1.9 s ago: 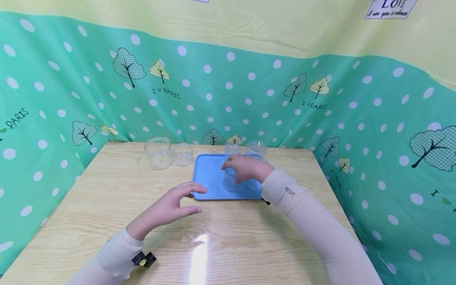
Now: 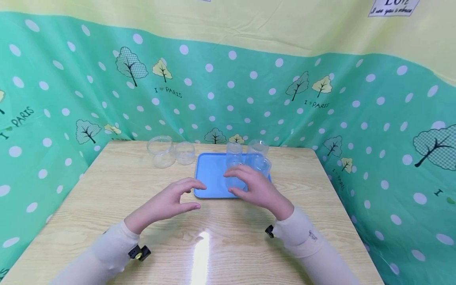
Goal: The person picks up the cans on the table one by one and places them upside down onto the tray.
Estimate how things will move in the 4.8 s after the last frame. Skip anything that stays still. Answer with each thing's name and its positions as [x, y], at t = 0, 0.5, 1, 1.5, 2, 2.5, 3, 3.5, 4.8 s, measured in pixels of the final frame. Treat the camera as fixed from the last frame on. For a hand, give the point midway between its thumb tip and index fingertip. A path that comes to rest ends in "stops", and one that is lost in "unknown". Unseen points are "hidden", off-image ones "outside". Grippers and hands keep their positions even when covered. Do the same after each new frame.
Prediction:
large clear plastic can: [162, 152] [162, 152] [162, 152] [162, 152] [164, 154] [163, 155] [163, 155] [157, 153] [186, 152]
left hand: [200, 199] [192, 180] [169, 150] [165, 144] [167, 147] [166, 148] [164, 149] [156, 145] [173, 150]
right hand: [224, 184] [224, 188] [224, 190] [225, 191] [225, 194] [225, 195] [226, 195] [226, 193] [235, 183]

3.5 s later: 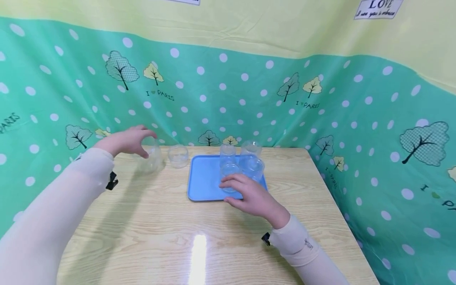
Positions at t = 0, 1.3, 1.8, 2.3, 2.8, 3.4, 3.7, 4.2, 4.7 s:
large clear plastic can: [148, 156] [175, 154] [189, 163] [198, 172] [206, 176] stops
left hand: [148, 148] [165, 153] [174, 163] [180, 172] [187, 176] [191, 178] stops
right hand: [219, 195] [227, 184] [229, 180] [224, 182] stops

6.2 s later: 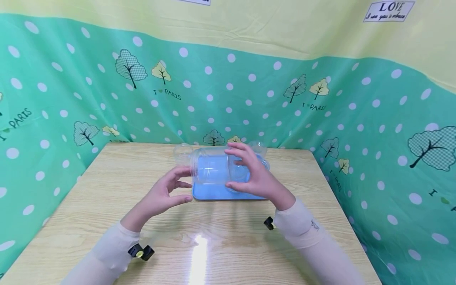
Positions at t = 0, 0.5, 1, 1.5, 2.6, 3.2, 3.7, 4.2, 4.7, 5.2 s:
large clear plastic can: [212, 165] [210, 154] [209, 143] [208, 144] [209, 157] stops
left hand: [189, 184] [187, 189] [186, 193] [185, 199] [184, 205] [185, 207] [183, 207] [184, 208] [185, 205] [190, 202]
right hand: [223, 169] [215, 153] [209, 141] [202, 142] [199, 152] [200, 155] [199, 154] [198, 154] [199, 138] [206, 137]

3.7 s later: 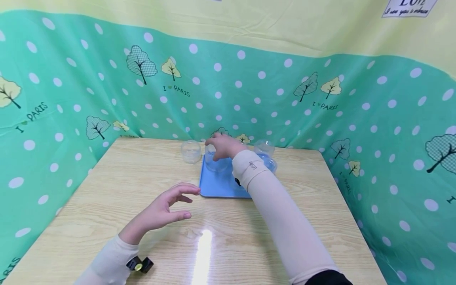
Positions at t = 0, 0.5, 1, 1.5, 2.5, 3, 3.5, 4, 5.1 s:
left hand: [190, 204] [191, 205] [192, 202] [196, 199] [193, 192] [195, 186] [194, 165] [195, 143] [197, 151]
right hand: [206, 152] [205, 151] [206, 136] [214, 135] [227, 175] [229, 178] [230, 181] stops

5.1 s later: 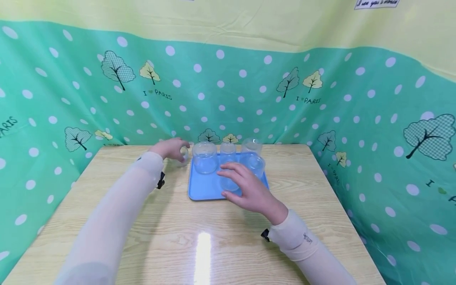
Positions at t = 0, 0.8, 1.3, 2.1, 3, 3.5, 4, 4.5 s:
small clear plastic can: [179, 157] [171, 161] [170, 158] [190, 172] [203, 185] stops
left hand: [184, 155] [172, 160] [170, 157] [186, 173] [196, 187] stops
right hand: [217, 184] [220, 183] [225, 180] [223, 182] [218, 188] [213, 189] stops

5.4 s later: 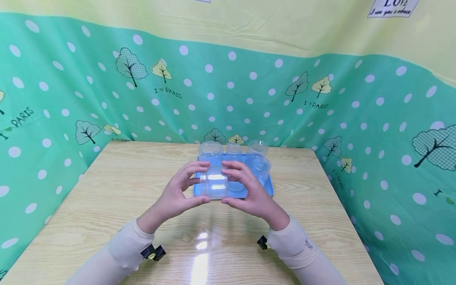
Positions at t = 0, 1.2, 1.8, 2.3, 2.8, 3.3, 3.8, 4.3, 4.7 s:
small clear plastic can: [214, 184] [216, 179] [216, 172] [214, 167] [213, 166] [210, 168] [209, 172] [209, 177] [208, 180]
left hand: [204, 186] [191, 182] [185, 182] [179, 179] [181, 180] [183, 182] [185, 184] stops
right hand: [219, 189] [222, 183] [218, 175] [213, 169] [208, 167] [204, 168] [202, 173] [201, 177] [200, 180]

